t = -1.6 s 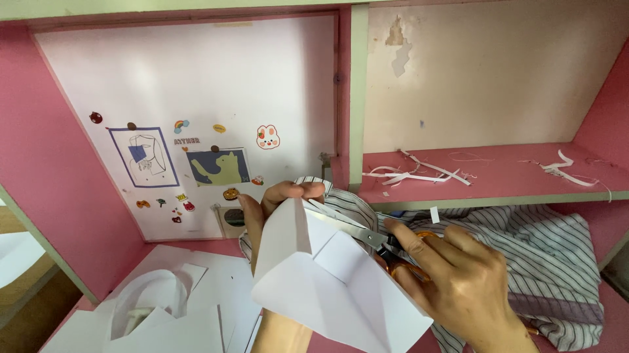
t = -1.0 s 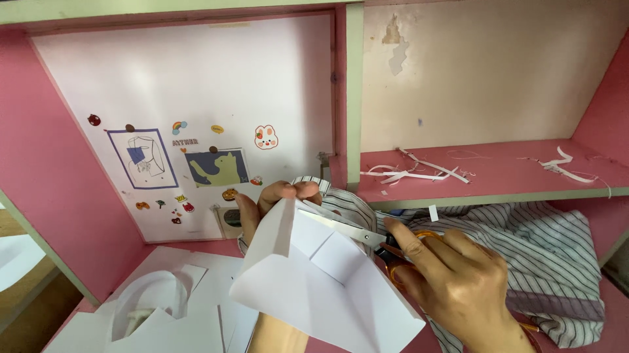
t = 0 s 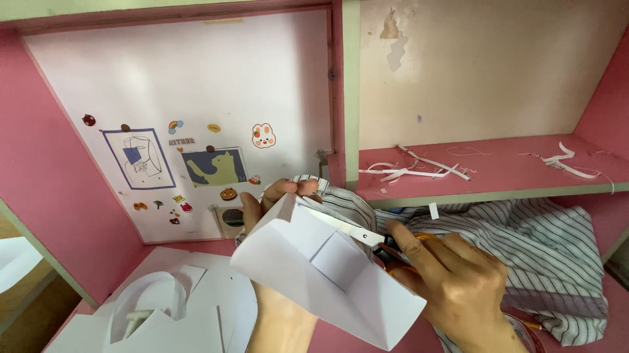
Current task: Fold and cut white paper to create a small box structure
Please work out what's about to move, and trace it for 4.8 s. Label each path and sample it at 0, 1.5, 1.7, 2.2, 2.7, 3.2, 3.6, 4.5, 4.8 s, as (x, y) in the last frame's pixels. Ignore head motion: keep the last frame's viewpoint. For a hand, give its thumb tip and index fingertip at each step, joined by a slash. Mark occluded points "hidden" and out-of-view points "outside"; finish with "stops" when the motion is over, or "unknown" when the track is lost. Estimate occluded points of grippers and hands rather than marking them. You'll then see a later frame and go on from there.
folded white paper box: (322, 272) (338, 257) (341, 258) (343, 261) (350, 270) (402, 291) (409, 296) (316, 281) (310, 276)
orange-handled scissors: (374, 241) (371, 244) (373, 244) (375, 242) (424, 226) (446, 227) (438, 219) (437, 143) (435, 142)
left hand: (246, 198)/(291, 192) (253, 197)/(298, 181) (255, 196)/(298, 182) (256, 198)/(302, 184) (264, 197)/(312, 182) (338, 207)/(394, 223) (349, 210)/(405, 230) (330, 187)/(380, 202) (322, 192)/(367, 212)
right hand: (383, 253)/(392, 222) (392, 255)/(391, 232) (390, 253)/(389, 230) (388, 254)/(394, 229) (406, 245)/(417, 210) (402, 255)/(413, 226) (409, 254)/(413, 233) (431, 167)/(444, 144) (431, 164)/(437, 143)

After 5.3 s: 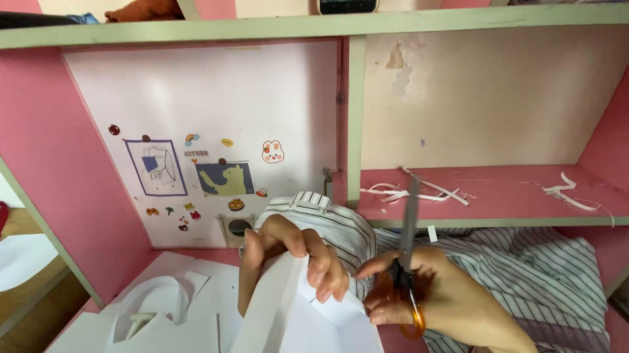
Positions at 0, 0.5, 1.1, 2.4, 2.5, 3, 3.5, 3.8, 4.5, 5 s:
folded white paper box: (310, 314) (309, 305) (448, 235) (365, 196) (366, 196) (366, 195) (361, 195) (364, 198) (365, 198) (367, 203)
orange-handled scissors: (405, 263) (386, 270) (410, 278) (400, 277) (400, 279) (384, 280) (371, 280) (374, 281) (373, 281) (369, 285)
left hand: (252, 233)/(300, 256) (292, 215)/(334, 234) (420, 288)/(428, 232) (300, 206)/(299, 170) (301, 206)/(302, 170) (293, 210)/(294, 170) (280, 211)/(284, 170) stops
right hand: (366, 320)/(357, 282) (358, 329)/(358, 294) (389, 266)/(391, 261) (395, 321)/(406, 275) (387, 326)/(401, 279) (368, 320)/(376, 265) (359, 315)/(369, 271) (357, 318)/(367, 277) (354, 317)/(367, 256) (350, 319)/(364, 267)

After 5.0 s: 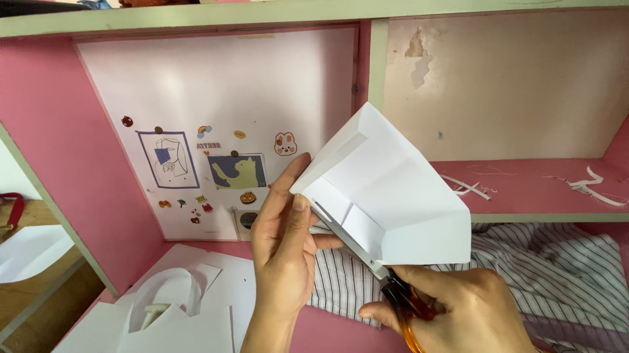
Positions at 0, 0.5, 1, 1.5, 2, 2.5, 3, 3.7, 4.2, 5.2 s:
folded white paper box: (385, 192) (381, 191) (381, 190) (373, 246) (372, 209) (378, 201) (381, 202) (376, 202) (377, 205) (382, 194)
orange-handled scissors: (385, 277) (381, 275) (381, 274) (370, 278) (383, 292) (387, 285) (386, 284) (382, 284) (378, 289) (390, 282)
left hand: (300, 199)/(302, 158) (297, 199)/(297, 159) (296, 199)/(296, 159) (300, 205)/(298, 161) (296, 214)/(301, 165) (323, 225)/(306, 163) (328, 227)/(305, 164) (317, 226)/(302, 160) (317, 226)/(305, 159) (315, 210)/(303, 154)
right hand: (365, 311)/(380, 259) (368, 302)/(383, 248) (363, 307)/(382, 252) (352, 305)/(411, 305) (375, 340)/(366, 315) (378, 335)/(371, 307) (365, 333)/(390, 325) (358, 327)/(387, 321) (374, 333)/(387, 292) (378, 334)/(452, 314)

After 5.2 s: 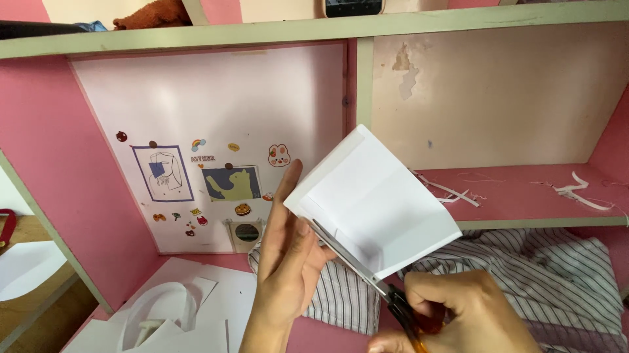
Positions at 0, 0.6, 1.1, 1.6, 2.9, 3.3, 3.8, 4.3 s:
folded white paper box: (371, 204) (374, 211) (368, 212) (382, 220) stops
orange-handled scissors: (383, 291) (376, 293) (365, 294) (368, 289) stops
left hand: (305, 222)/(294, 166) (300, 222)/(299, 168) (295, 221)/(295, 170) (312, 222)/(314, 173) (304, 218)/(306, 172) (305, 220)/(307, 173) (314, 215)/(320, 174) (309, 214)/(319, 176)
right hand: (372, 345)/(445, 322) (359, 341)/(436, 324) (340, 336)/(415, 328) (345, 328)/(414, 327) (346, 329)/(411, 325) (349, 341)/(412, 328) (359, 336)/(418, 325) (349, 331)/(418, 325)

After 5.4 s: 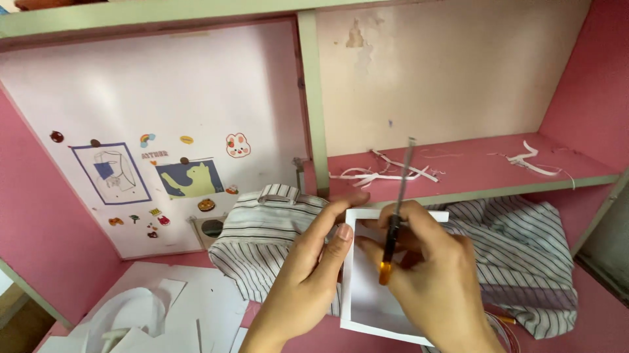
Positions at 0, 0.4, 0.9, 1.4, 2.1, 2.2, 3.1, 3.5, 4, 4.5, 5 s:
folded white paper box: (378, 279) (372, 288) (329, 268) (324, 281) (305, 273) (304, 277) (287, 296) (284, 298) (268, 287) (277, 253) (288, 203)
orange-handled scissors: (395, 218) (422, 213) (402, 135) (413, 198) (352, 282) (356, 274) (361, 284) (357, 286) (355, 288) (372, 274) (365, 259)
left hand: (349, 227)/(371, 199) (352, 230)/(364, 210) (314, 226)/(320, 204) (299, 248)/(312, 216) (254, 244)/(269, 180) (256, 248)/(274, 182) (248, 270)/(258, 208) (246, 271)/(255, 212) (225, 255)/(239, 181) (224, 211)/(250, 184) (225, 191)/(226, 162)
right hand: (362, 246)/(381, 226) (371, 252)/(399, 235) (405, 144)/(406, 155) (389, 233)/(407, 197) (339, 312)/(333, 288) (345, 310)/(334, 288) (355, 320)/(347, 310) (349, 320)/(345, 318) (344, 328)/(336, 312) (371, 326)/(370, 277) (387, 299)/(370, 257)

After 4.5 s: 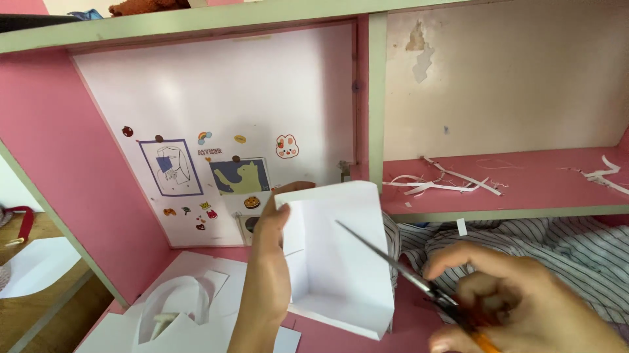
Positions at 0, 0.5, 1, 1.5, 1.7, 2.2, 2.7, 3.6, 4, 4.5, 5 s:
folded white paper box: (336, 257) (349, 209) (377, 187) (378, 187) (373, 186) (375, 187) (372, 184) (356, 184) (362, 184) (372, 187) (378, 196)
orange-handled scissors: (429, 288) (420, 271) (397, 260) (387, 262) (383, 263) (377, 264) (375, 262) (366, 266) (369, 264) (382, 265) (379, 275)
left hand: (288, 212)/(312, 187) (291, 193)/(288, 164) (291, 202)/(289, 188) (287, 202)/(281, 184) (276, 200)/(274, 183) (278, 200)/(278, 185) (282, 201)/(279, 183) (271, 199)/(267, 183) (278, 198)/(276, 182) (279, 199)/(279, 185) (282, 208)/(278, 191)
right hand: (426, 343)/(426, 291) (443, 316)/(426, 270) (421, 298)/(414, 250) (417, 296)/(405, 247) (412, 301)/(400, 254) (405, 307)/(399, 255) (406, 299)/(398, 252) (399, 301)/(387, 255) (398, 290)/(390, 258) (416, 300)/(395, 255) (402, 321)/(392, 273)

